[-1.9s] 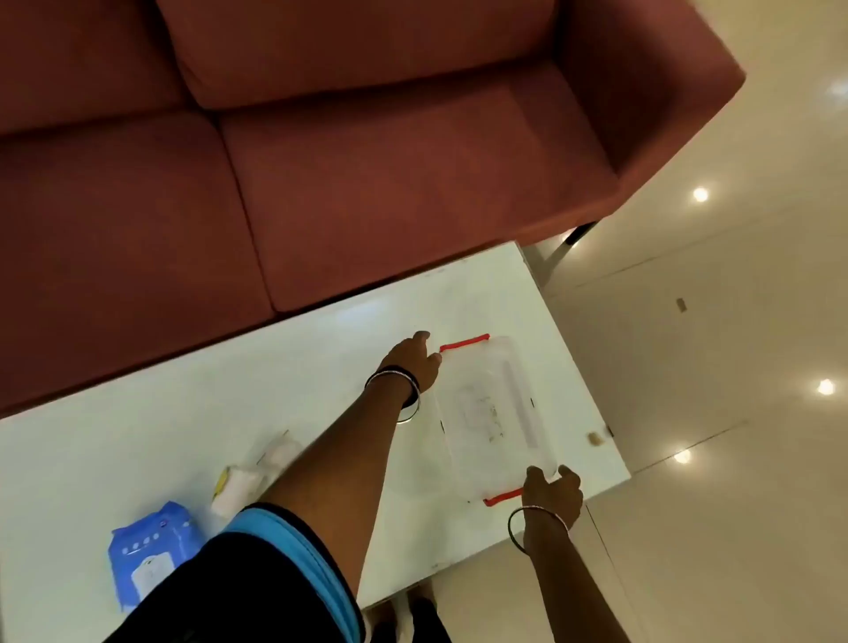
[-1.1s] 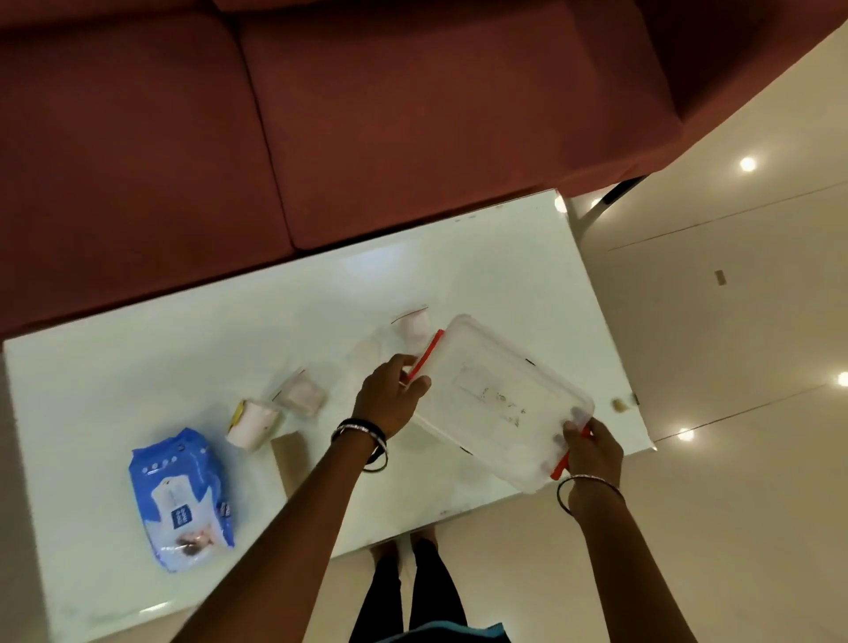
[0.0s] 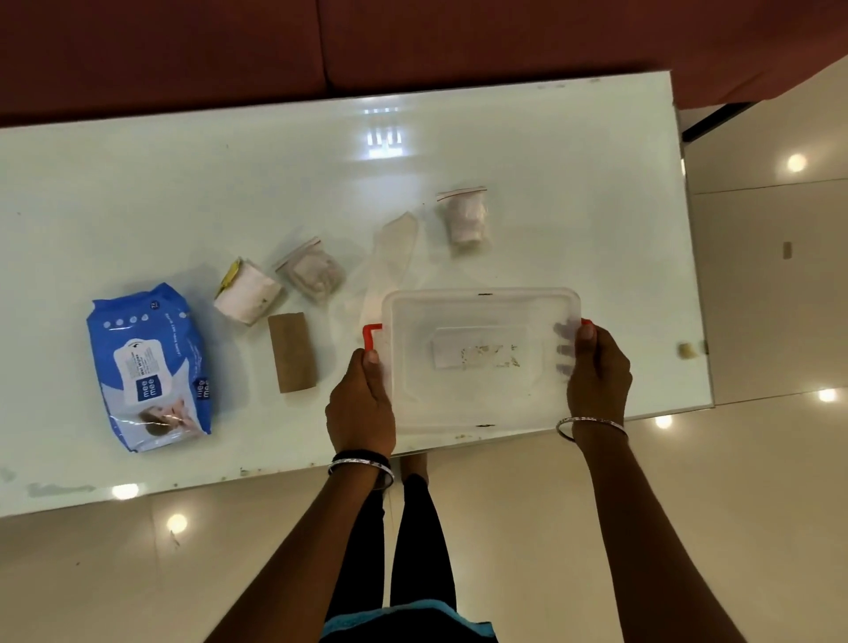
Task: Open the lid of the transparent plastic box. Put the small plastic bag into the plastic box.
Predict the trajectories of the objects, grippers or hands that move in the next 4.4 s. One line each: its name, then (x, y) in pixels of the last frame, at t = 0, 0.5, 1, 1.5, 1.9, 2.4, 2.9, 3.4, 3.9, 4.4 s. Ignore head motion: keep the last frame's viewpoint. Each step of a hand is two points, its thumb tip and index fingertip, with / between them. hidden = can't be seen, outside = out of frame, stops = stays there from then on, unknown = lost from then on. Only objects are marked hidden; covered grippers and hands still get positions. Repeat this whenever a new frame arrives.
transparent plastic lid: (485, 358) (482, 360) (479, 359) (476, 361) (477, 358) (566, 389) (683, 222) (612, 233) (606, 238) (606, 238)
left hand: (364, 354)/(375, 378) (361, 359)/(379, 365) (374, 362)/(387, 384) (366, 356)/(380, 378) (366, 361)/(381, 375) (366, 362)/(384, 373) (364, 366)/(385, 370) (362, 366)/(382, 370) (363, 361)/(381, 372) (312, 312)/(320, 318)
right hand: (593, 327)/(571, 324) (573, 335)/(558, 337) (361, 408)/(369, 319) (362, 396)/(377, 338) (362, 387)/(375, 334) (550, 410)/(571, 349) (725, 289)/(735, 270) (640, 337)/(633, 318) (646, 323)/(623, 305) (450, 207)/(490, 198)

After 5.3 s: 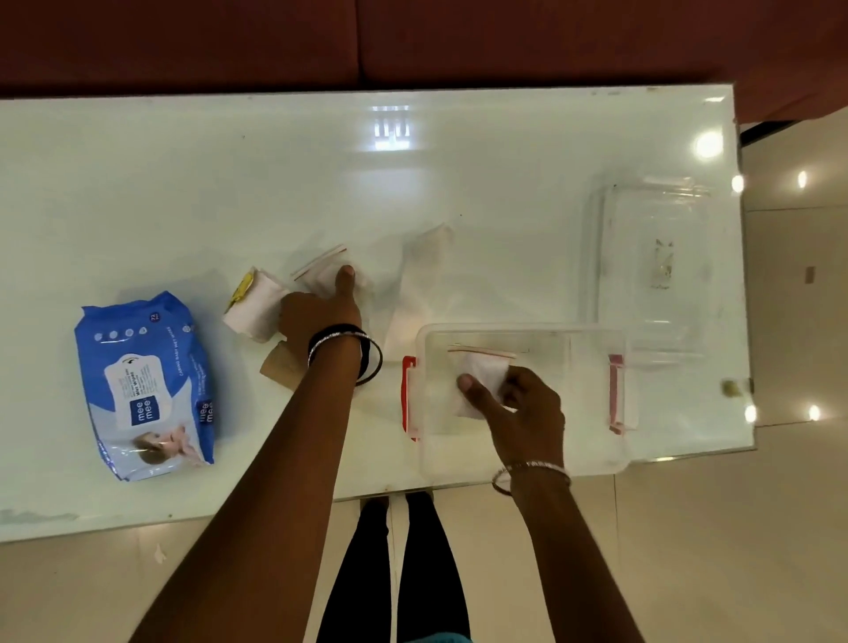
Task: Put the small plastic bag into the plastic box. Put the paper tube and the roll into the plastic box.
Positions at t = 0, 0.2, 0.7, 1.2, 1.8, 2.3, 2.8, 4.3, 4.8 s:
small zip bag with white contents: (480, 378) (455, 361) stops
small zip bag with grayish contents: (327, 276) (328, 276) (349, 290) (474, 407) (493, 363) (498, 359) stops
brown cardboard tube: (285, 367) (285, 367) (285, 367) (285, 367) (285, 367) (285, 367) (305, 369) (381, 416) (398, 421)
white roll with yellow end: (257, 305) (257, 305) (257, 305) (257, 305) (257, 305) (257, 305) (257, 305) (520, 403) (455, 412)
left hand: (346, 263)/(311, 300) (355, 264)/(312, 300) (376, 296)/(366, 306) (494, 441)/(460, 400) (423, 403)/(405, 387) (307, 394)/(302, 396) (323, 354)/(306, 378) (404, 422)/(392, 397) (419, 428)/(403, 396)
right hand: (462, 375)/(487, 374) (442, 360)/(470, 354) (473, 355)/(500, 354) (473, 408)/(471, 402) (489, 344)/(505, 354) (511, 353)/(522, 346) (349, 324)/(346, 319) (504, 404)/(534, 388) (437, 417)/(477, 409)

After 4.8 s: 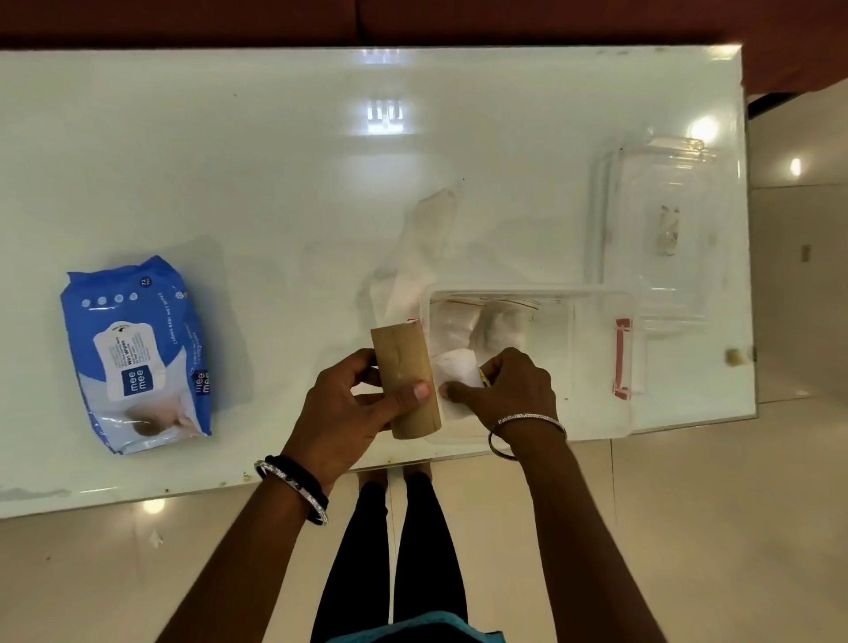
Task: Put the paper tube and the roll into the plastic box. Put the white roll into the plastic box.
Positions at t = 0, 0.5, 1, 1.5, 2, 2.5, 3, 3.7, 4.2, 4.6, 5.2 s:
brown cardboard tube: (405, 381) (406, 380) (410, 380) (411, 377) (527, 390) (558, 323) (564, 322) (570, 341) stops
white gauze bandage: (416, 253) (416, 253) (416, 253) (416, 253) (416, 253) (416, 253) (416, 253) (416, 253) (422, 259) (412, 274) (373, 300)
left hand: (426, 388)/(407, 360) (428, 388)/(404, 358) (432, 388)/(406, 357) (436, 384)/(404, 357) (556, 414)/(513, 379) (441, 366)/(440, 321) (441, 361)/(442, 320) (371, 312)/(355, 281) (415, 298)/(404, 275) (416, 306)/(399, 294) (361, 301)/(379, 276)
right hand: (441, 384)/(482, 377) (453, 378)/(495, 371) (433, 386)/(479, 379) (442, 387)/(475, 373) (524, 385)/(513, 369) (549, 331)/(571, 331) (573, 363)/(569, 323) (456, 335)/(457, 327) (445, 289)/(447, 281) (450, 289)/(451, 280) (426, 282)/(423, 270)

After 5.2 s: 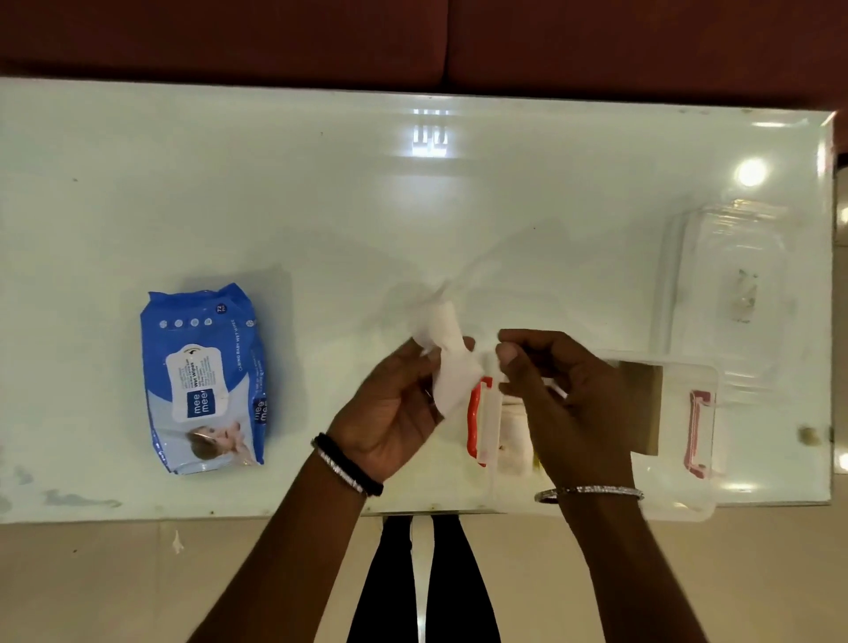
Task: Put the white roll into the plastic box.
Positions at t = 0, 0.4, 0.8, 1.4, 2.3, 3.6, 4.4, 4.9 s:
white gauze bandage: (450, 355) (445, 403) (440, 396) (456, 380) (387, 352) (390, 373) (402, 385) (405, 389)
left hand: (439, 356)/(457, 330) (457, 415)/(469, 375) (377, 408)/(378, 402) (451, 397)/(452, 348) (382, 365)/(378, 322) (395, 392)/(384, 357) (361, 373)/(384, 339) (378, 386)/(391, 344)
right hand: (510, 345)/(508, 333) (437, 402)/(441, 380) (452, 394)/(475, 368) (455, 391)/(459, 358) (395, 370)/(401, 324) (407, 363)/(398, 340) (407, 380)/(405, 347) (415, 380)/(413, 355)

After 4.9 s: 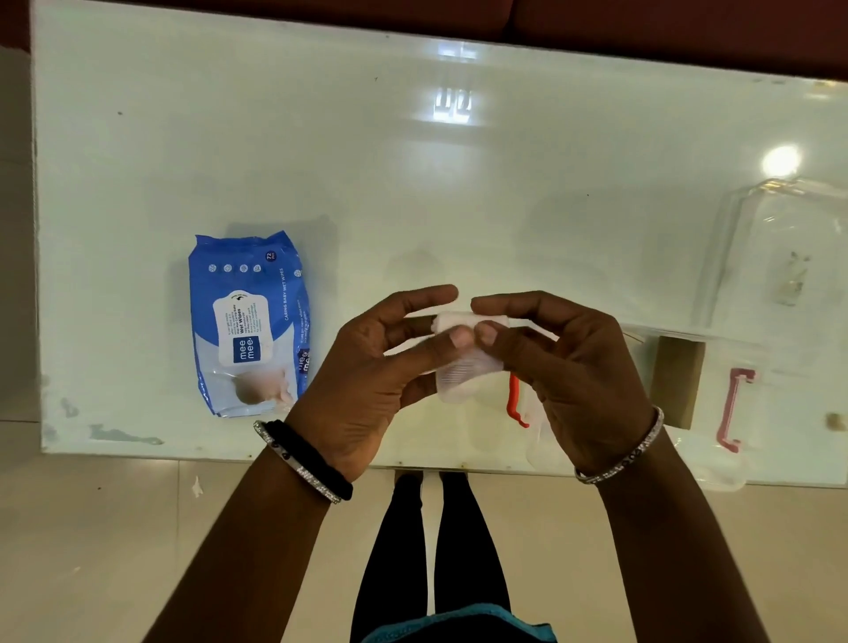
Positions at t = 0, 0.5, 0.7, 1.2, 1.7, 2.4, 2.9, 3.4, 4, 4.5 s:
white gauze bandage: (470, 342) (458, 341) (465, 344) (470, 356) (475, 370) (484, 373) (492, 364) (505, 370) (679, 415) (654, 362)
left hand: (457, 334)/(460, 296) (438, 353)/(453, 303) (439, 321)/(454, 318) (443, 328)/(460, 326) (469, 355)/(470, 333) (474, 349)/(483, 345) (479, 342)/(486, 334) (508, 393)/(502, 353) (550, 384)/(530, 359) (554, 392)/(538, 373)
right hand: (491, 331)/(483, 308) (487, 327)/(476, 311) (489, 342)/(479, 319) (490, 359)/(487, 332) (494, 357)/(490, 336) (502, 371)/(498, 341) (509, 369)/(505, 332) (535, 371)/(520, 350) (670, 422)/(693, 404) (648, 360)/(662, 358)

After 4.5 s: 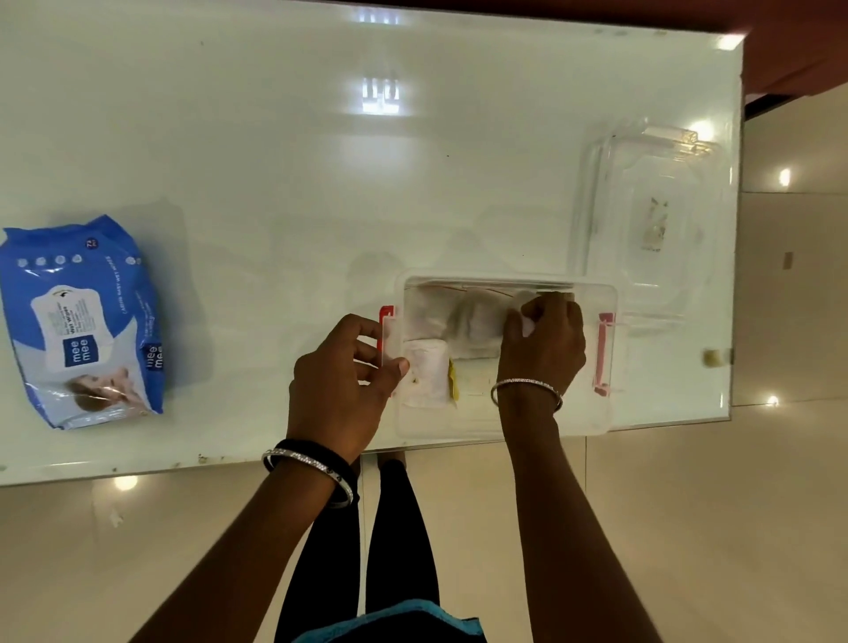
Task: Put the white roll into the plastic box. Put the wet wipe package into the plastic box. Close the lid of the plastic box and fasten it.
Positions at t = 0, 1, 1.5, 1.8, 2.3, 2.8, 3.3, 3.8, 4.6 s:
white gauze bandage: (526, 318) (490, 320) (490, 320) (490, 320) hidden hidden hidden hidden hidden
blue wet wipes package: (80, 322) (80, 322) (78, 329) (76, 339) (197, 318) (502, 367) (516, 345) (497, 337) (574, 327)
left hand: (406, 356)/(388, 338) (69, 405)/(16, 426) (77, 381)/(100, 383) (89, 398)/(72, 362) (160, 378)/(149, 324) (414, 362)/(422, 356) (422, 349)/(431, 312) (504, 380)/(514, 314) (643, 150)/(642, 126)
right hand: (519, 316)/(530, 313) (149, 295)/(130, 282) (43, 248)/(93, 224) (96, 260)/(125, 273) (315, 269)/(321, 273) (602, 363)/(588, 360) (593, 342)/(569, 348) (574, 333)/(573, 342) (660, 313)/(655, 338)

